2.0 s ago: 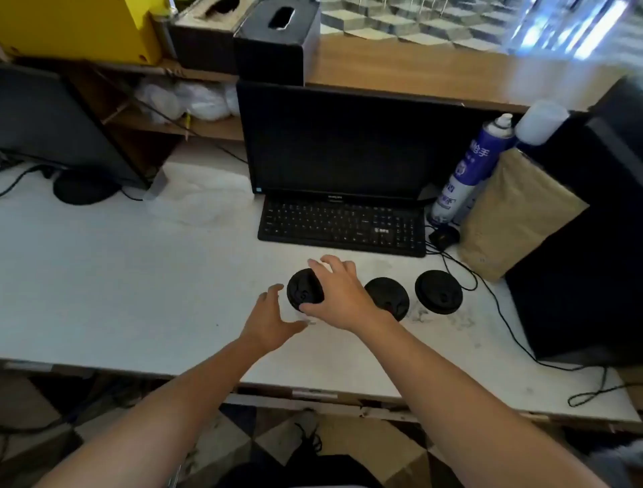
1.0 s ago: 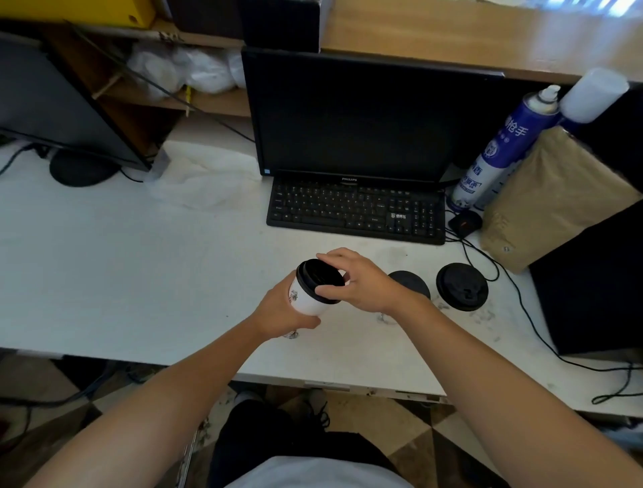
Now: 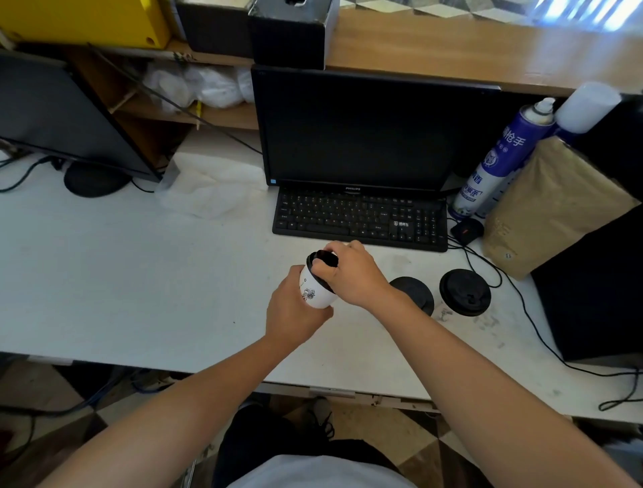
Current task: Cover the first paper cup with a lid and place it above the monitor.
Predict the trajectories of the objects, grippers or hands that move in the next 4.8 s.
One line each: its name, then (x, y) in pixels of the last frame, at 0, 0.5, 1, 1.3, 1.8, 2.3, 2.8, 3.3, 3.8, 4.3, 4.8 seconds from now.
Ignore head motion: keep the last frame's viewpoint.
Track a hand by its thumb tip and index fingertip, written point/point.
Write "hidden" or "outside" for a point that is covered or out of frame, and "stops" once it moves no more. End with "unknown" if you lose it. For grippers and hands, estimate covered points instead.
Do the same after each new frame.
white paper cup with black lid: (318, 285) (312, 301) (313, 279) (318, 287) (320, 292) (316, 297) stops
left hand: (334, 308)/(312, 275) (324, 326)/(331, 292) (326, 310)/(320, 259) (314, 311)/(321, 270) (300, 277)/(319, 277) (290, 280)/(308, 282) (287, 287)/(301, 270) (291, 282)/(293, 293) (290, 282)/(297, 283) (289, 281)/(301, 273) (290, 279)/(294, 283)
right hand: (314, 260)/(322, 254) (316, 277)/(312, 255) (318, 278)/(339, 242) (320, 289)/(331, 262) (346, 281)/(330, 281) (343, 287)/(329, 288) (343, 288)/(330, 291) (344, 291)/(327, 290) (341, 284)/(328, 288) (347, 293)/(336, 290) (343, 287)/(332, 289)

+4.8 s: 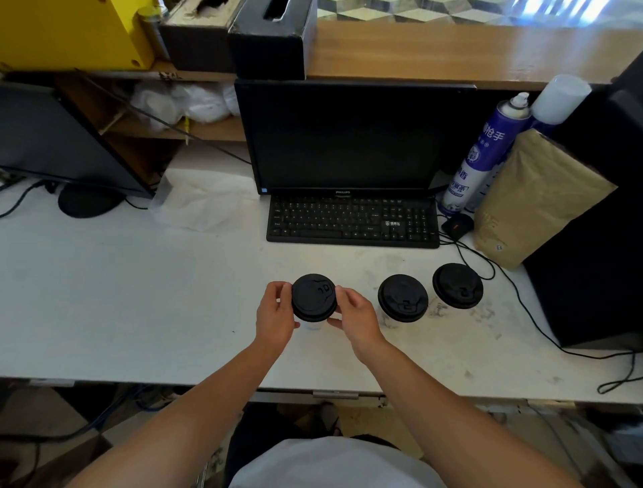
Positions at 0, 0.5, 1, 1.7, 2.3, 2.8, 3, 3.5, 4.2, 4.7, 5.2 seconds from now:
white paper cup with black lid: (313, 301) (314, 300) (316, 305) (311, 303) (311, 305) (320, 305) (319, 300) (318, 282) (329, 243) (318, 236) (303, 286)
left hand: (285, 284)/(290, 288) (287, 285)/(292, 276) (287, 287)/(291, 293) (283, 286)/(293, 290) (282, 280)/(300, 289) (298, 294)/(303, 306) (286, 317)/(279, 312) (278, 339)/(247, 311) (278, 338)/(245, 312) (280, 338)/(245, 312) (271, 328)/(253, 311)
right hand: (338, 289)/(327, 291) (340, 286)/(327, 290) (340, 292)/(331, 292) (335, 285)/(324, 291) (317, 308)/(318, 285) (310, 310)/(327, 279) (308, 314)/(322, 276) (325, 304)/(300, 261) (339, 267)/(305, 248) (327, 262)/(305, 210) (307, 310)/(303, 265)

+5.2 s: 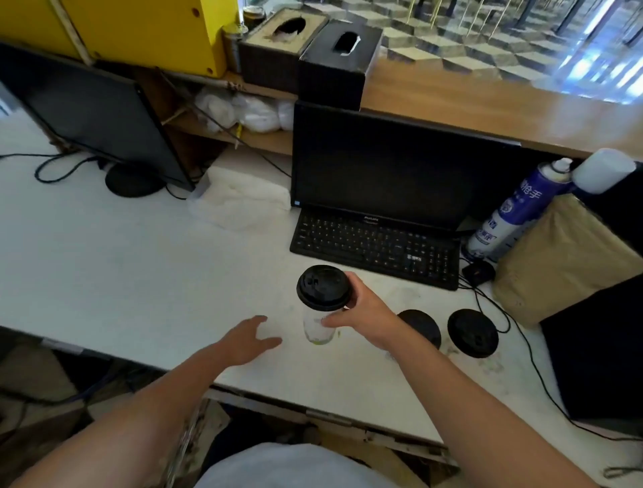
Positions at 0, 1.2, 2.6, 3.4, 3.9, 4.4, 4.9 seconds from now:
white paper cup with black lid: (323, 303) (291, 279) (407, 120) (416, 63) (408, 66) stops
left hand: (281, 337)/(265, 317) (277, 294)/(282, 260) (391, 139)/(405, 105) (407, 70)/(414, 31) (399, 79)/(395, 47) (405, 80)/(394, 67) (389, 233)/(399, 217)
right hand: (323, 327)/(325, 282) (299, 286)/(308, 268) (417, 129)/(432, 93) (429, 63)/(437, 39) (418, 76)/(425, 51) (431, 81)/(444, 70) (433, 236)/(436, 226)

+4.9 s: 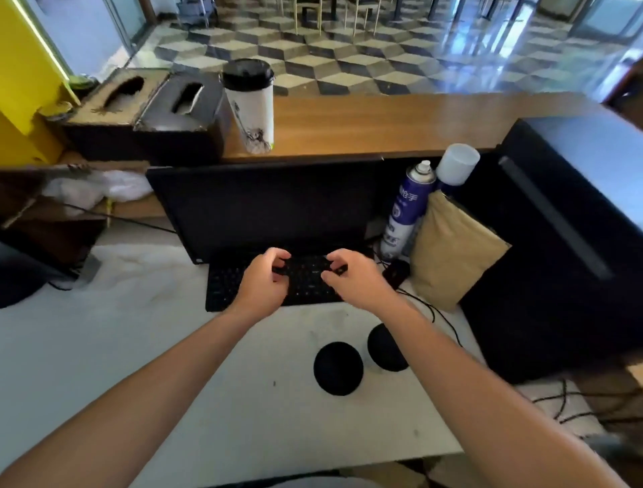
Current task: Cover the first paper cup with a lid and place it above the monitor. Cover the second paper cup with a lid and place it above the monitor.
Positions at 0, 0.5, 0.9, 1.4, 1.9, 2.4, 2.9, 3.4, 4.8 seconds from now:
white paper cup with black lid: (338, 368) (338, 368) (302, 370) (249, 401) (251, 414) (246, 418) (236, 407) (238, 412) (248, 400)
left hand: (283, 278)/(289, 258) (305, 372)/(307, 335) (305, 408)/(301, 356) (245, 447)/(245, 407) (246, 466)/(248, 421) (250, 463)/(242, 424) (252, 448)/(235, 398) (228, 425)/(242, 389) (220, 382)/(246, 379)
right hand: (322, 272)/(326, 257) (325, 390)/(327, 332) (294, 372)/(310, 337) (247, 378)/(266, 365) (254, 372)/(276, 392) (242, 384)/(261, 376) (265, 390)/(248, 397) (268, 386)/(256, 382) (276, 384)/(266, 386)

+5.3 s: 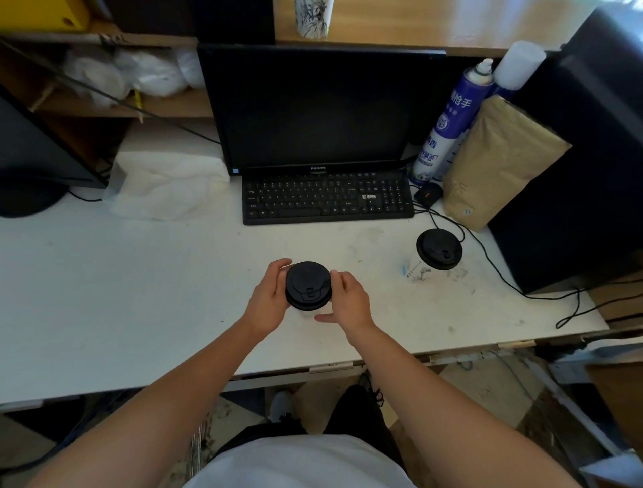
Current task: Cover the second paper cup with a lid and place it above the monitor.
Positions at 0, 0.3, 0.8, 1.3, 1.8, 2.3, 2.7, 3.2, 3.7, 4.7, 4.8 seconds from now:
white paper cup with black lid: (308, 288) (305, 287) (305, 294) (307, 293) (305, 294) (307, 294) (305, 298) (294, 304) (302, 305) (355, 243) (362, 244)
left hand: (284, 270)/(294, 264) (276, 276)/(288, 272) (279, 277)/(287, 286) (283, 284)/(295, 267) (278, 277)/(283, 289) (283, 280)/(295, 271) (279, 281)/(284, 289) (270, 276)/(291, 286) (284, 296)/(294, 297) (265, 334)/(230, 296) (264, 334)/(229, 296)
right hand: (334, 273)/(325, 280) (331, 288)/(321, 284) (332, 280)/(318, 283) (336, 278)/(324, 285) (332, 284)/(322, 286) (336, 282)/(323, 280) (331, 290)/(317, 287) (301, 303)/(302, 282) (291, 318)/(306, 285) (356, 273)/(338, 228) (358, 270)/(343, 230)

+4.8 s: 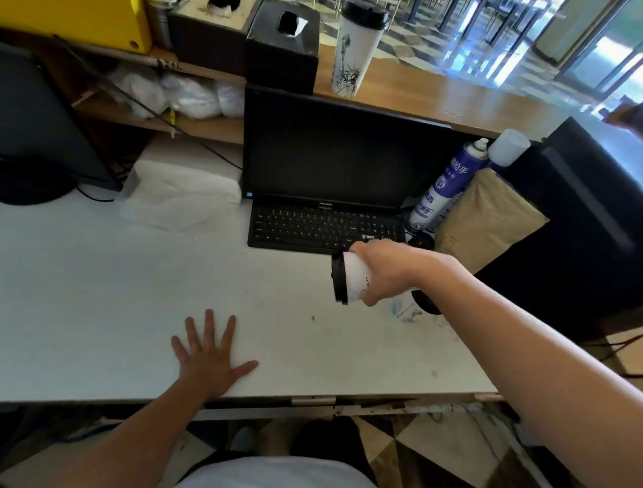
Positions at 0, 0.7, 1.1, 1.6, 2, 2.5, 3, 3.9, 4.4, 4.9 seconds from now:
white paper cup with black lid: (371, 279) (371, 274) (333, 285) (324, 300) (340, 288) (378, 244) (417, 160) (438, 63) (430, 61) (430, 62)
left hand: (256, 357)/(225, 314) (256, 354)/(227, 312) (256, 355)/(225, 311) (289, 320)/(300, 280) (321, 306)/(344, 267) (371, 273)/(373, 241) (408, 188)/(399, 154) (423, 95)/(421, 63) (411, 99)/(410, 65) (413, 106)/(398, 73)
right hand: (365, 302)/(353, 263) (371, 294)/(356, 265) (333, 316)/(335, 265) (329, 329)/(320, 276) (345, 315)/(344, 263) (393, 260)/(392, 237) (414, 180)/(418, 158) (437, 84)/(438, 60) (429, 87)/(427, 70) (446, 105)/(447, 96)

